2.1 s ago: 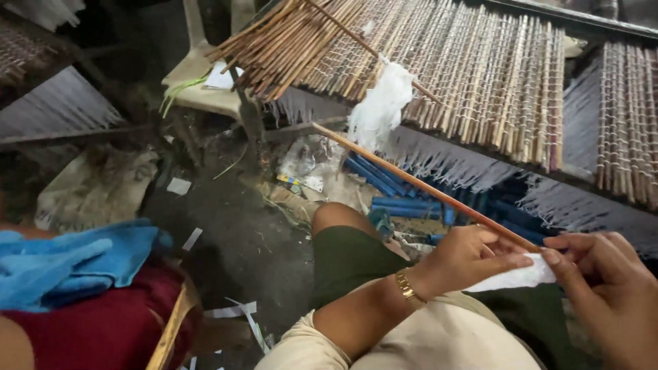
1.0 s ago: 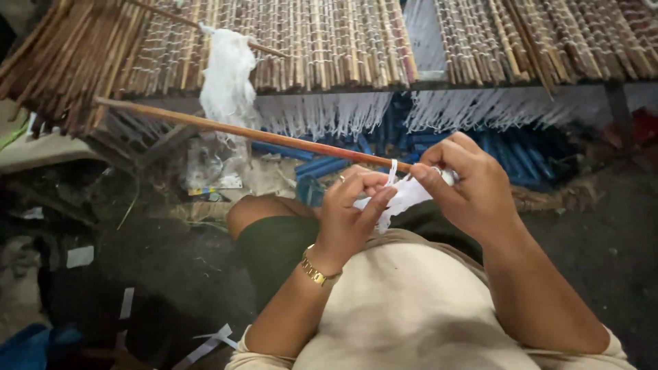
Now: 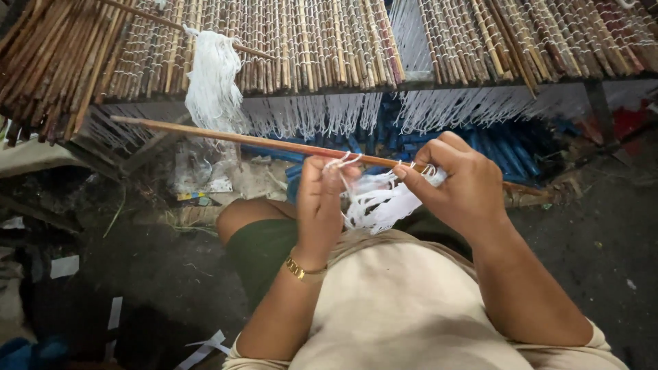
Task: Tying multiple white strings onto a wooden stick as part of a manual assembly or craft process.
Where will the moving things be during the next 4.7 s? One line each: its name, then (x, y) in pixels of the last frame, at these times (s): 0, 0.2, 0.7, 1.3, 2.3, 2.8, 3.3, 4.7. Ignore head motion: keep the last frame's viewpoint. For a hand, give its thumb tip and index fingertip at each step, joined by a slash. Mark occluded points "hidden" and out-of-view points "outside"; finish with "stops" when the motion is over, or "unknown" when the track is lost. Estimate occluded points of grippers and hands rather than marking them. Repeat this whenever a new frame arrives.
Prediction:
wooden stick: (327, 153) (320, 158) (314, 161) (341, 153) (362, 94) (408, 43) (375, 104) (254, 151)
bundle of white strings: (395, 200) (397, 198) (402, 199) (405, 199) (445, 174) (489, 149) (445, 193) (402, 191)
left hand: (331, 167)/(342, 161) (390, 182)/(387, 180) (397, 191)/(397, 185) (332, 169)/(333, 166) (262, 154)/(282, 174) (240, 187)/(256, 189) (313, 129)/(307, 88) (404, 184)/(402, 171)
right hand: (401, 168)/(421, 175) (399, 169)/(409, 177) (407, 176)/(413, 174) (418, 168)/(421, 166) (474, 115)/(484, 115) (530, 77)/(546, 73) (482, 132)/(495, 124) (423, 163)/(410, 159)

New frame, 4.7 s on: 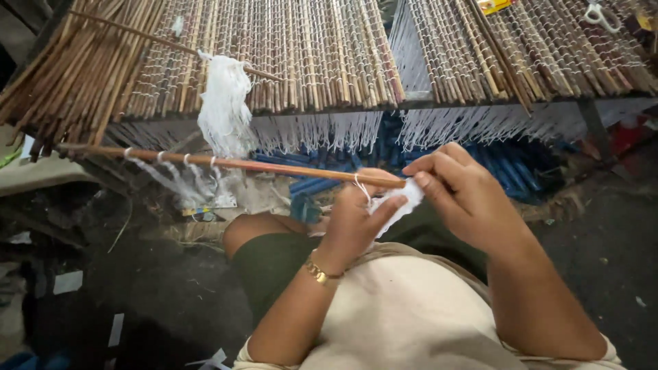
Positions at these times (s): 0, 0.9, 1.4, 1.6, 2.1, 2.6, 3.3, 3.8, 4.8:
wooden stick: (262, 166) (242, 144) (246, 132) (247, 142) (243, 133) (260, 144) (280, 139) (313, 56) (261, 142)
bundle of white strings: (401, 203) (398, 206) (408, 203) (400, 202) (396, 204) (400, 205) (407, 199) (450, 172) (408, 199)
left hand: (402, 197)/(401, 185) (390, 183)/(398, 183) (402, 194)/(395, 186) (389, 189)/(394, 185) (368, 176)/(375, 179) (322, 171)/(332, 180) (256, 168)/(262, 152) (284, 187)/(296, 194) (388, 168)/(404, 163)
right hand: (420, 177)/(408, 173) (404, 190)/(408, 178) (426, 161)/(416, 177) (406, 180)/(412, 179) (411, 178)/(418, 175) (426, 178)/(421, 176) (426, 172)/(431, 168) (489, 111)/(504, 109) (439, 183)/(426, 172)

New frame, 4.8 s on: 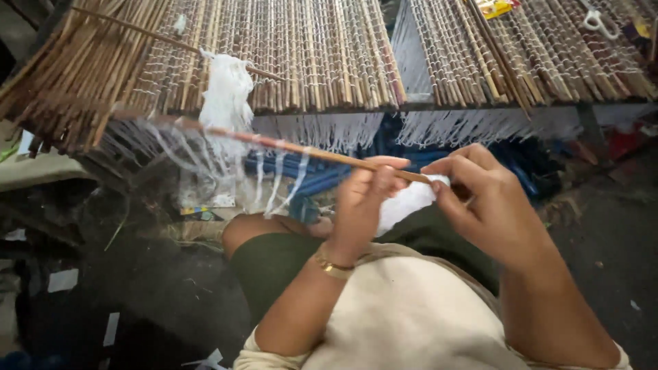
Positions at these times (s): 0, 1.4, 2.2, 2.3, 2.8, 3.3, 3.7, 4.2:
wooden stick: (262, 141) (225, 120) (228, 118) (233, 124) (230, 122) (232, 116) (259, 92) (265, 104)
bundle of white strings: (407, 200) (410, 199) (400, 204) (400, 204) (402, 205) (402, 202) (413, 187) (413, 173)
left hand: (388, 169)/(403, 164) (408, 182)/(403, 178) (382, 179)/(384, 175) (366, 172)/(371, 171) (342, 164)/(340, 169) (309, 164)/(324, 164) (320, 172)/(335, 198) (382, 172)/(396, 160)
right hand: (439, 185)/(425, 173) (432, 178)/(425, 178) (430, 172)/(427, 179) (432, 174)/(424, 177) (434, 175)/(421, 179) (426, 178)/(417, 176) (453, 147)/(445, 144) (434, 159)/(426, 152)

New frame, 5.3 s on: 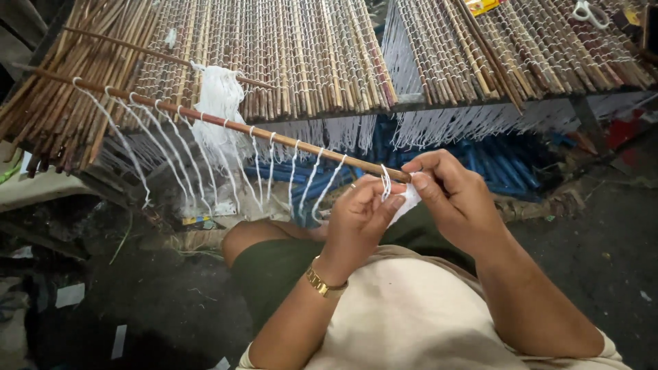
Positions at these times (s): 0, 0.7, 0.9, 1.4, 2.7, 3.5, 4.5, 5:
wooden stick: (226, 123) (214, 132) (216, 136) (173, 169) (221, 142) (218, 130) hidden hidden
bundle of white strings: (405, 202) (391, 207) (392, 209) (432, 195) (415, 234) stops
left hand: (405, 197)/(404, 189) (377, 186)/(388, 187) (369, 183)/(378, 180) (291, 174)/(300, 166) (365, 183)/(377, 179) (376, 190)/(380, 194) (350, 210)/(359, 228) (345, 212)/(358, 226)
right hand: (423, 177)/(410, 179) (410, 185)/(406, 177) (419, 184)/(414, 188) (516, 174)/(503, 159) (409, 201)/(397, 186) (422, 192)/(414, 172) outside unknown

